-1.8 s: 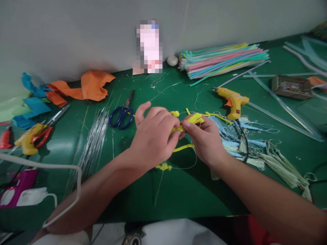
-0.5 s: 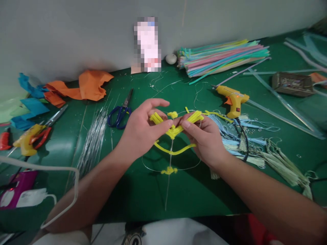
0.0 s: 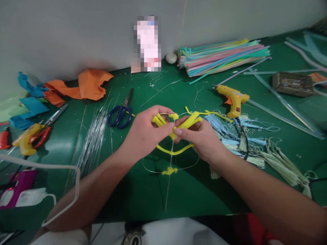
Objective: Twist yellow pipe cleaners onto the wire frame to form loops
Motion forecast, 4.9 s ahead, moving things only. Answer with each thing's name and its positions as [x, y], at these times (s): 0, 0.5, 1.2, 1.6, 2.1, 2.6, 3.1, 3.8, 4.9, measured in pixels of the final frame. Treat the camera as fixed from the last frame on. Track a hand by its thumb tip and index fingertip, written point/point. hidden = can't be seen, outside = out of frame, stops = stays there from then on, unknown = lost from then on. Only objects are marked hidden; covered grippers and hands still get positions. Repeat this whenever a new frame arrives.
left hand: [174, 124]/[173, 116] [173, 124]/[173, 117] [173, 124]/[168, 124] [173, 124]/[169, 123] [176, 121]/[170, 129] [176, 120]/[172, 127] [176, 120]/[173, 121] [175, 118]/[173, 119] [177, 124]/[172, 123]
right hand: [171, 133]/[175, 129] [172, 130]/[174, 131] [175, 129]/[177, 129] [175, 128]/[176, 128] [176, 127]/[177, 127] [175, 126]/[177, 125] stops

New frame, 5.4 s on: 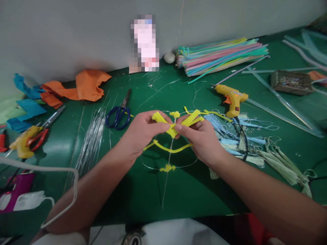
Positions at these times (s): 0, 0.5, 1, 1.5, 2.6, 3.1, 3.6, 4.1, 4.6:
wire frame wrapped with yellow pipe cleaners: [172, 144] [172, 144] [172, 144] [172, 144] [172, 143] [167, 143] [161, 141] [163, 143] [160, 153]
left hand: [172, 127]/[169, 125] [174, 129]/[169, 127] [170, 129]/[167, 128] [173, 130]/[168, 127] [176, 119]/[171, 122] [166, 116]/[165, 113] [166, 112]/[162, 113] [168, 114]/[166, 116] [173, 127]/[170, 129]
right hand: [173, 126]/[176, 126] [173, 126]/[177, 126] [173, 127]/[176, 127] [173, 126]/[177, 126] [178, 119]/[177, 121] [195, 112]/[184, 108] [189, 112]/[191, 114] [182, 113]/[183, 119] [173, 121]/[174, 126]

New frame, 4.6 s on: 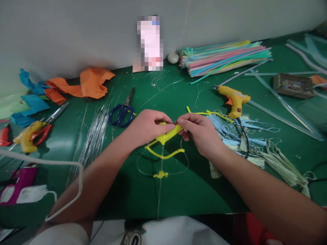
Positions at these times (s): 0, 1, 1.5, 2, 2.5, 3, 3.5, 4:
wire frame wrapped with yellow pipe cleaners: [163, 151] [165, 150] [164, 150] [166, 147] [169, 144] stops
left hand: [176, 125]/[173, 128] [173, 122]/[172, 124] [173, 122]/[172, 125] [167, 119]/[168, 120] [164, 119]/[165, 117] [160, 113]/[163, 114] [163, 94]/[167, 91] [177, 57]/[181, 54]
right hand: [176, 120]/[177, 124] [181, 117]/[180, 121] [181, 116]/[181, 123] [177, 119]/[178, 122] [184, 119]/[182, 116] [186, 121]/[181, 118] [176, 124]/[174, 124] [174, 124]/[172, 123]

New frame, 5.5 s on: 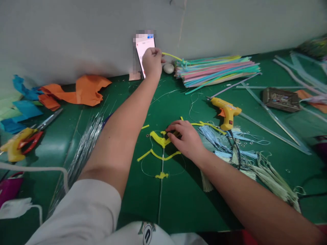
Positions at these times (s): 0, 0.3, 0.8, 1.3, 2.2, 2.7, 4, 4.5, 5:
wire frame wrapped with yellow pipe cleaners: [163, 153] [163, 153] [163, 153] [163, 153] [163, 153] [163, 153] [157, 144] [162, 147] [162, 148]
long yellow pipe cleaner: [180, 59] [155, 56] [160, 113] [157, 122] [146, 120] [128, 122] [126, 117] [121, 118] [120, 117]
left hand: [159, 52]/[158, 51] [121, 47]/[119, 47] [117, 101]/[115, 101] [127, 110]/[123, 107] [142, 118]/[144, 106] [141, 120]/[144, 120] [137, 116]/[142, 118] [123, 115]/[130, 119] [134, 116]/[138, 120]
right hand: [170, 133]/[166, 134] [170, 132]/[167, 133] [183, 119]/[187, 107] [184, 121]/[185, 114] [178, 126]/[174, 126] [179, 129]/[179, 124] [176, 125]/[181, 122] [175, 126]/[178, 123] [175, 126]/[178, 123]

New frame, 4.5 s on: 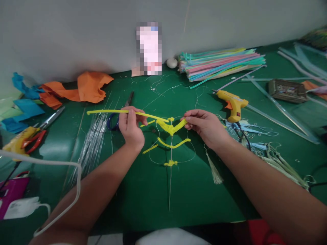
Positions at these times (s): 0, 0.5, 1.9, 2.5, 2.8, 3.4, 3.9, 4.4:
left hand: [131, 109]/[138, 113] [142, 110]/[146, 114] [146, 108]/[152, 114] [147, 114]/[151, 111] [148, 113]/[149, 109] [151, 114]/[152, 111] stops
right hand: [183, 119]/[185, 116] [183, 119]/[186, 116] [184, 118]/[186, 116] [183, 118]/[182, 115] [185, 124]/[177, 120] [185, 124]/[178, 122] [187, 126]/[177, 120] [186, 125]/[175, 120]

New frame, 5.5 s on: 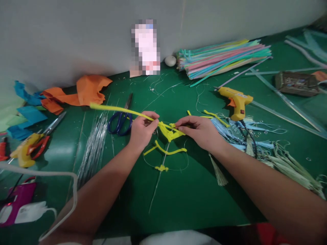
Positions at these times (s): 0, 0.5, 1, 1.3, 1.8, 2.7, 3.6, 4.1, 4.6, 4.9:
wire frame wrapped with yellow pipe cleaners: [168, 147] [169, 147] [171, 149] [170, 149] [173, 153] [172, 151] [167, 141] [169, 139] [174, 148] [174, 148]
long yellow pipe cleaner: [137, 114] [131, 113] [148, 117] [151, 118] [157, 124] [162, 124] [163, 120] [167, 121] [172, 129] [172, 130]
left hand: [158, 121]/[159, 118] [147, 113]/[151, 116] [162, 119]/[165, 123] [148, 113]/[151, 116] [155, 116]/[156, 121] [160, 120]/[159, 121] [157, 117]/[157, 118] [158, 119]/[159, 120] [167, 127]/[166, 129] [169, 130]/[167, 135]
right hand: [179, 128]/[175, 126] [182, 125]/[176, 126] [182, 125]/[176, 126] [182, 126]/[176, 125] [180, 129]/[176, 128] [180, 127]/[177, 125] [182, 123]/[180, 113] [181, 124]/[178, 124] [180, 128]/[178, 128] [180, 130]/[177, 129]

